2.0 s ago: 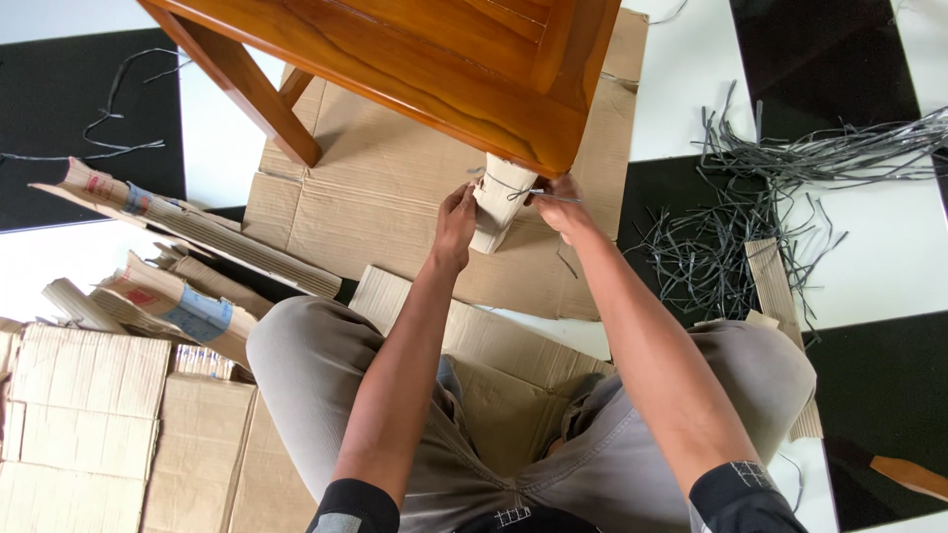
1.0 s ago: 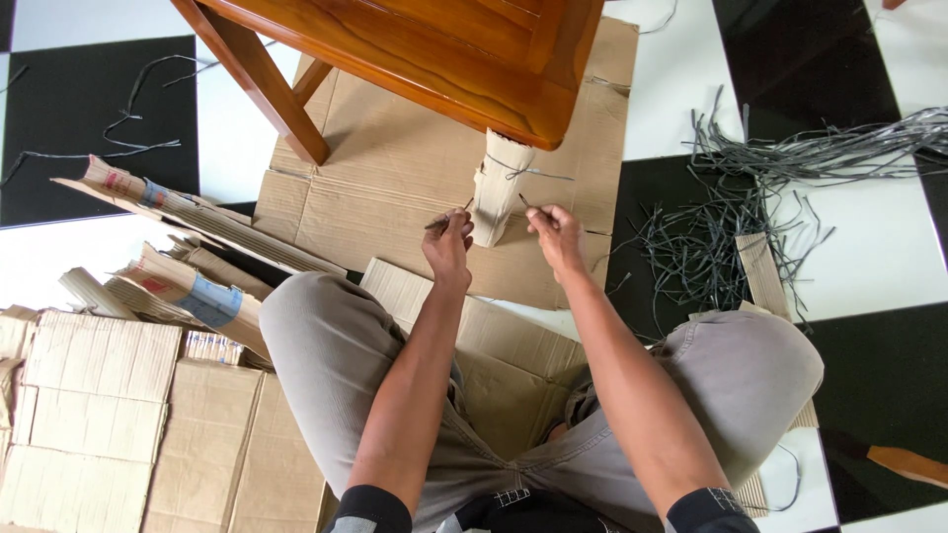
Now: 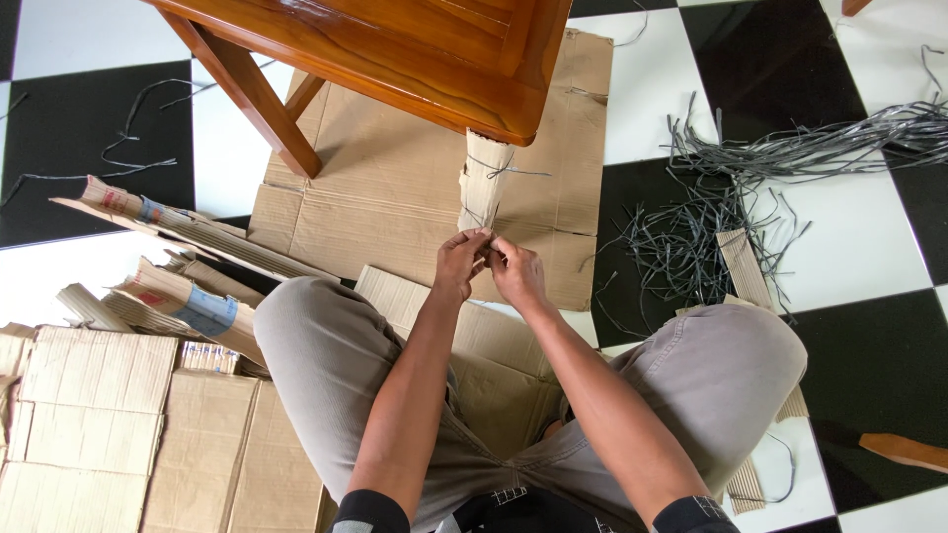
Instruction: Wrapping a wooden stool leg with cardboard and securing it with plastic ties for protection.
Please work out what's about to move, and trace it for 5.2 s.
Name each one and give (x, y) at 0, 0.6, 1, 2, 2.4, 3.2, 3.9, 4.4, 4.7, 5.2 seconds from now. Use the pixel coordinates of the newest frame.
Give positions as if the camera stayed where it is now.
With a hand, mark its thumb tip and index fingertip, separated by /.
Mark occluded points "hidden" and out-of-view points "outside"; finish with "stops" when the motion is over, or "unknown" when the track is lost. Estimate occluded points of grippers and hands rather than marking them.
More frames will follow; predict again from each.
right hand: (491, 253)/(487, 253) (494, 234)/(489, 229) (485, 229)/(486, 227) (503, 238)/(495, 230) (503, 238)/(487, 228) (495, 231)/(494, 230) (498, 233)/(497, 225) (494, 232)/(486, 227) (496, 234)/(489, 228) (506, 228)/(504, 221)

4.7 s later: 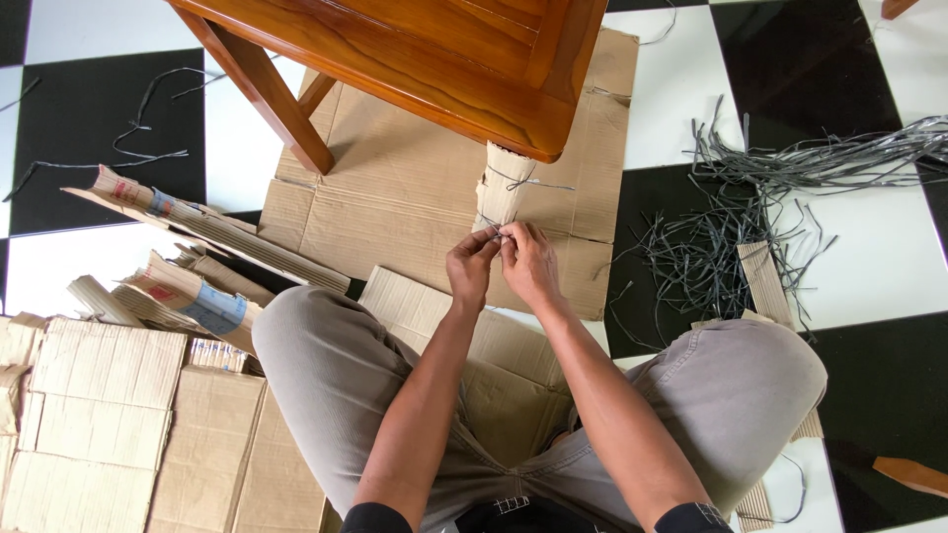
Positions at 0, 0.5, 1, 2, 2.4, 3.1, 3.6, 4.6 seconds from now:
left hand: (500, 241)/(498, 229) (492, 236)/(492, 238) (487, 229)/(490, 235) (491, 243)/(494, 248) (501, 245)/(503, 249) (505, 244)/(503, 243) (510, 252)/(511, 243) (495, 247)/(496, 246)
right hand: (506, 240)/(500, 234) (516, 234)/(515, 227) (526, 230)/(527, 229) (525, 232)/(528, 233) (509, 247)/(511, 248) (507, 238)/(507, 235) stops

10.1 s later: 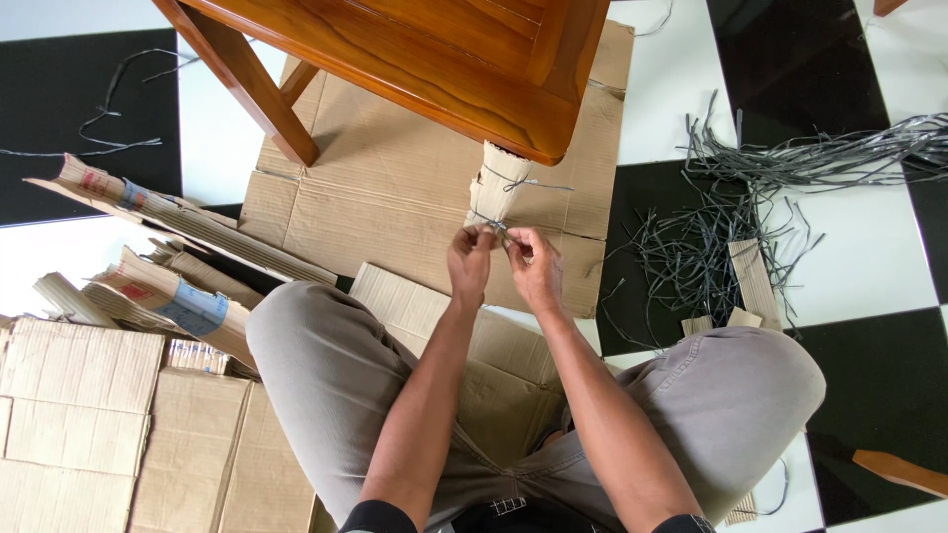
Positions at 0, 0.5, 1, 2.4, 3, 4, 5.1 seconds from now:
gray plastic tie: hidden hidden hidden (621, 305) (546, 265) (469, 277) (473, 253)
left hand: (490, 229)/(492, 231) (498, 229)/(498, 229) (501, 230)/(500, 231) (564, 321)/(560, 318) (543, 274)/(538, 271) (450, 253)/(450, 258) (477, 254)/(476, 255)
right hand: (505, 242)/(508, 234) (507, 246)/(504, 243) (505, 252)/(503, 251) (609, 326)/(614, 317) (559, 289)/(550, 277) (488, 296)/(490, 296) (483, 272)/(483, 263)

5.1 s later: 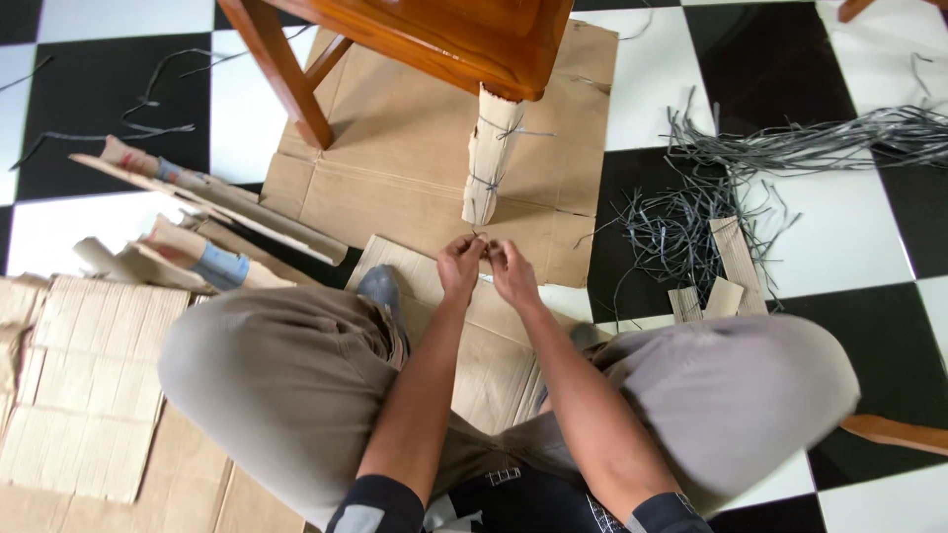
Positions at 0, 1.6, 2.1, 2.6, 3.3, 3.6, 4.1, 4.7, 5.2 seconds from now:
left hand: (485, 238)/(485, 240) (459, 233)/(456, 229) (467, 244)/(465, 242) (475, 247)/(473, 248) (485, 246)/(483, 249) (487, 248)/(485, 250) (491, 249)/(488, 251) (491, 259)/(491, 253) (484, 247)/(482, 247)
right hand: (491, 254)/(491, 247) (509, 237)/(514, 241) (499, 244)/(498, 243) (496, 254)/(493, 250) (486, 257)/(490, 258) (484, 259)/(487, 261) (502, 246)/(503, 243) (492, 237)/(491, 238) (499, 243)/(487, 234)

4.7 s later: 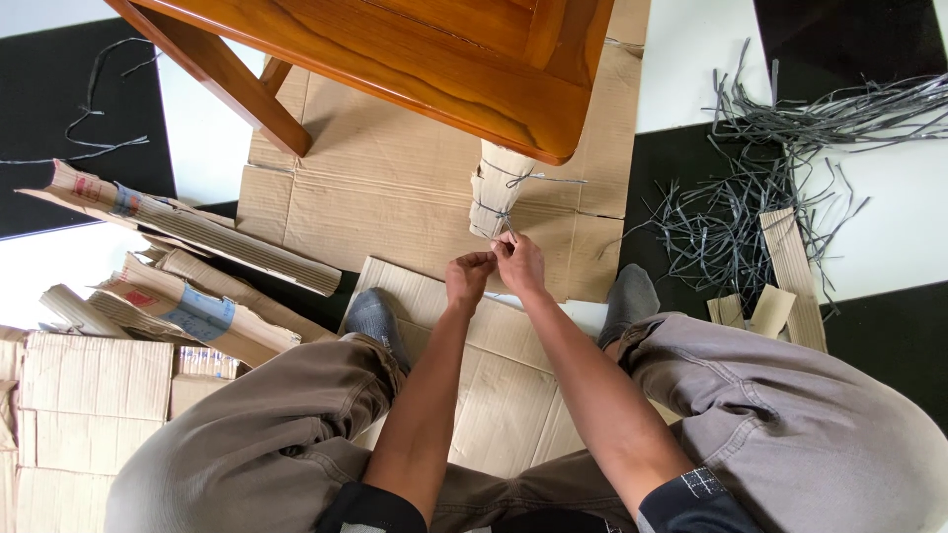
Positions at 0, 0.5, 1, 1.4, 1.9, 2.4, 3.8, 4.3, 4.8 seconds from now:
left hand: (495, 266)/(495, 258) (486, 254)/(484, 252) (486, 243)/(483, 248) (478, 239)/(486, 242) (490, 249)/(488, 244) (495, 257)/(491, 247) (476, 232)/(475, 235) (492, 250)/(492, 251) (498, 253)/(497, 254)
right hand: (495, 245)/(493, 244) (503, 253)/(488, 245) (495, 248)/(494, 250) (493, 247)/(495, 247) (500, 250)/(495, 244) (502, 253)/(497, 246) (521, 235)/(523, 233) (493, 263)/(496, 263) (495, 245)/(501, 247)

